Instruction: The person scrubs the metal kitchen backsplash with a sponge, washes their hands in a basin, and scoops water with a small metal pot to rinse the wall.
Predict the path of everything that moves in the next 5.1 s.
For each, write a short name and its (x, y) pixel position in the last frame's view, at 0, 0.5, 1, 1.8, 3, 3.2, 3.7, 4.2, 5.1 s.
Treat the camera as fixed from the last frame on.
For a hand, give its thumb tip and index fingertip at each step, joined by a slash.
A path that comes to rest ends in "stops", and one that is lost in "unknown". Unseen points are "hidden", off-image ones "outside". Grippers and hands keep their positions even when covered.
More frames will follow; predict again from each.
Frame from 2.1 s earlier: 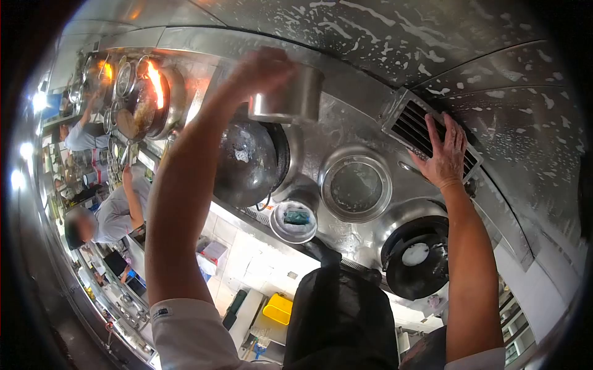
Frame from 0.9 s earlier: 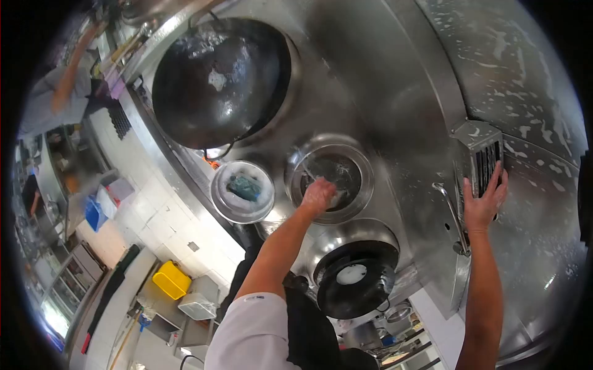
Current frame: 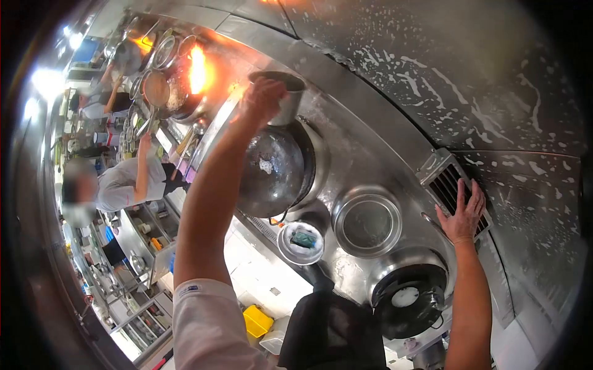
small metal pot: (279, 98) (251, 72) (296, 99) (351, 213) (373, 225) (366, 197) (344, 172) (346, 168) (346, 168)
left hand: (280, 94)/(282, 92) (251, 59)/(254, 57) (323, 101)/(324, 101) (351, 215)/(349, 216) (362, 228)/(359, 220) (351, 212)/(349, 206) (338, 197)/(327, 193) (367, 216)/(369, 221) (348, 209)/(356, 205)

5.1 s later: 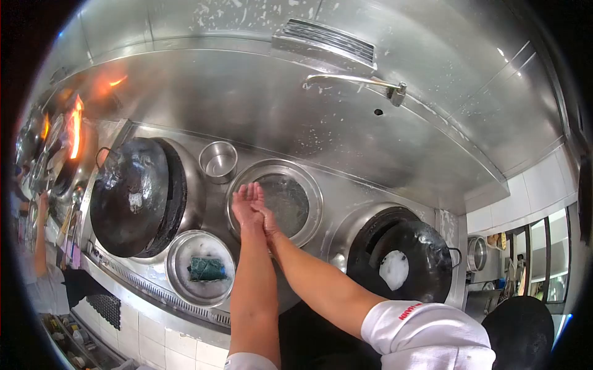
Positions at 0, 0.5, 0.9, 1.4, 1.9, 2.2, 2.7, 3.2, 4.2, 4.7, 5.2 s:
left hand: (234, 189)/(243, 183) (262, 195)/(267, 194) (263, 210)/(270, 210) (254, 165)/(258, 166) (284, 200)/(283, 185) (306, 214)/(309, 209) (279, 222)/(275, 220) (267, 165)/(265, 166) (287, 214)/(284, 208) stops
right hand: (256, 198)/(250, 187) (274, 204)/(264, 209) (283, 211)/(274, 218) (284, 178)/(268, 182) (268, 178)/(269, 182) (284, 194)/(279, 197) (302, 196)/(299, 204) (276, 173)/(255, 184) (261, 234)/(272, 227) (263, 239)/(266, 236) (262, 240)/(268, 235)

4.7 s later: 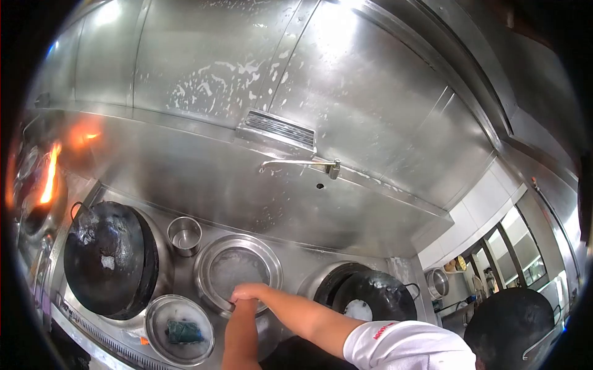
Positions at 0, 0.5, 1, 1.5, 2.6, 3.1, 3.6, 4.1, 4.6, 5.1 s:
left hand: (250, 282)/(246, 279) (251, 284)/(247, 280) (255, 283)/(252, 280) (255, 281)/(252, 278) (255, 279)/(251, 278) (248, 282)/(245, 279) (242, 228)/(245, 233) (273, 265)/(276, 260) (212, 260)/(209, 250) (188, 259)/(187, 255)
right hand: (234, 302)/(235, 300) (233, 303)/(236, 300) (236, 299)/(239, 293) (233, 300)/(238, 294) (234, 300)/(235, 300) (235, 291)/(235, 292) (259, 232)/(239, 233) (269, 246)/(256, 252) (286, 209)/(291, 193) (277, 168)/(287, 165)

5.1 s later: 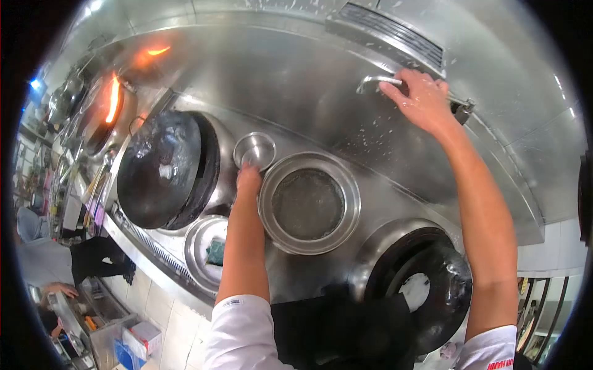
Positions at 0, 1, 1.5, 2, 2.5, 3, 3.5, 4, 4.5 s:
small metal pot: (255, 152) (301, 195) (312, 198) (310, 205) (292, 158) (333, 15) outside outside (287, 147)
metal swivel faucet spout: (412, 86) (414, 105) (429, 104) (434, 103) (430, 108) stops
left hand: (256, 172)/(257, 167) (309, 214)/(306, 213) (296, 214)/(296, 214) (295, 220)/(295, 218) (285, 182)/(281, 181) outside outside outside (305, 152)/(288, 148)
right hand: (385, 84)/(400, 84) (428, 108)/(412, 101) (442, 108)/(419, 90) (453, 118)/(414, 111) (346, 189)/(336, 187) (316, 188)/(310, 186) (337, 188)/(327, 188) (342, 184)/(332, 183) (378, 190)/(372, 185)

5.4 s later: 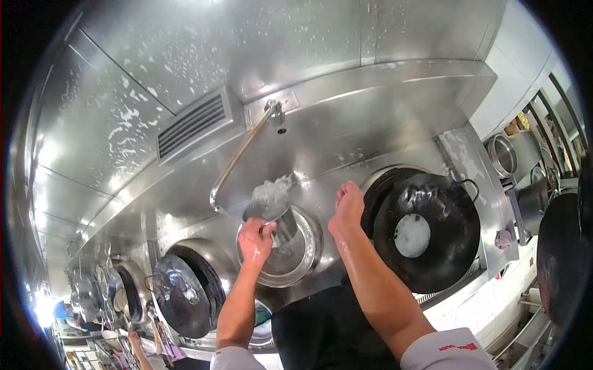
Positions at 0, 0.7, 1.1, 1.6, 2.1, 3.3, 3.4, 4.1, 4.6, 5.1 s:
small metal pot: (272, 220) (150, 44) outside (114, 30) outside (340, 23) (345, 130) (267, 244) (288, 202) (361, 95)
left hand: (272, 222)/(267, 224) (148, 3)/(137, 22) unknown
right hand: (347, 183)/(347, 187) (350, 181)/(347, 182) (337, 179)/(338, 181) (329, 178)/(325, 173) (318, 179)/(316, 175) (353, 172)/(352, 170) (366, 172)/(364, 171) (364, 176)/(362, 175) (364, 174)/(363, 172) (374, 177)/(370, 173)

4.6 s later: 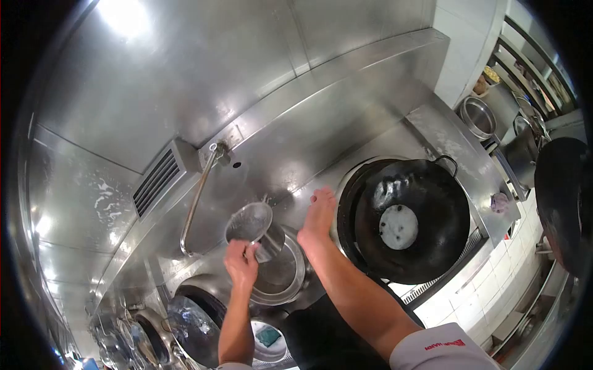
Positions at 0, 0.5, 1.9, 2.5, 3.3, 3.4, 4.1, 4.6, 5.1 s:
small metal pot: (256, 231) (278, 120) (229, 144) (257, 223) (273, 260) (262, 265) (127, 223) (104, 243) (103, 212)
left hand: (254, 243)/(251, 246) (283, 105)/(269, 106) (249, 123)/(239, 114) (320, 134)/(311, 126) (280, 260)/(275, 263) (265, 262)/(261, 264) (120, 202)/(115, 204) (115, 235)/(111, 232) (131, 219)/(130, 215)
right hand: (318, 189)/(320, 185) (330, 187)/(328, 184) (344, 178)/(343, 176) (341, 185)/(338, 181) (303, 192)/(302, 192) (297, 195)/(297, 193) (168, 201)/(146, 172) (166, 197)/(142, 171) (173, 196)/(147, 173)

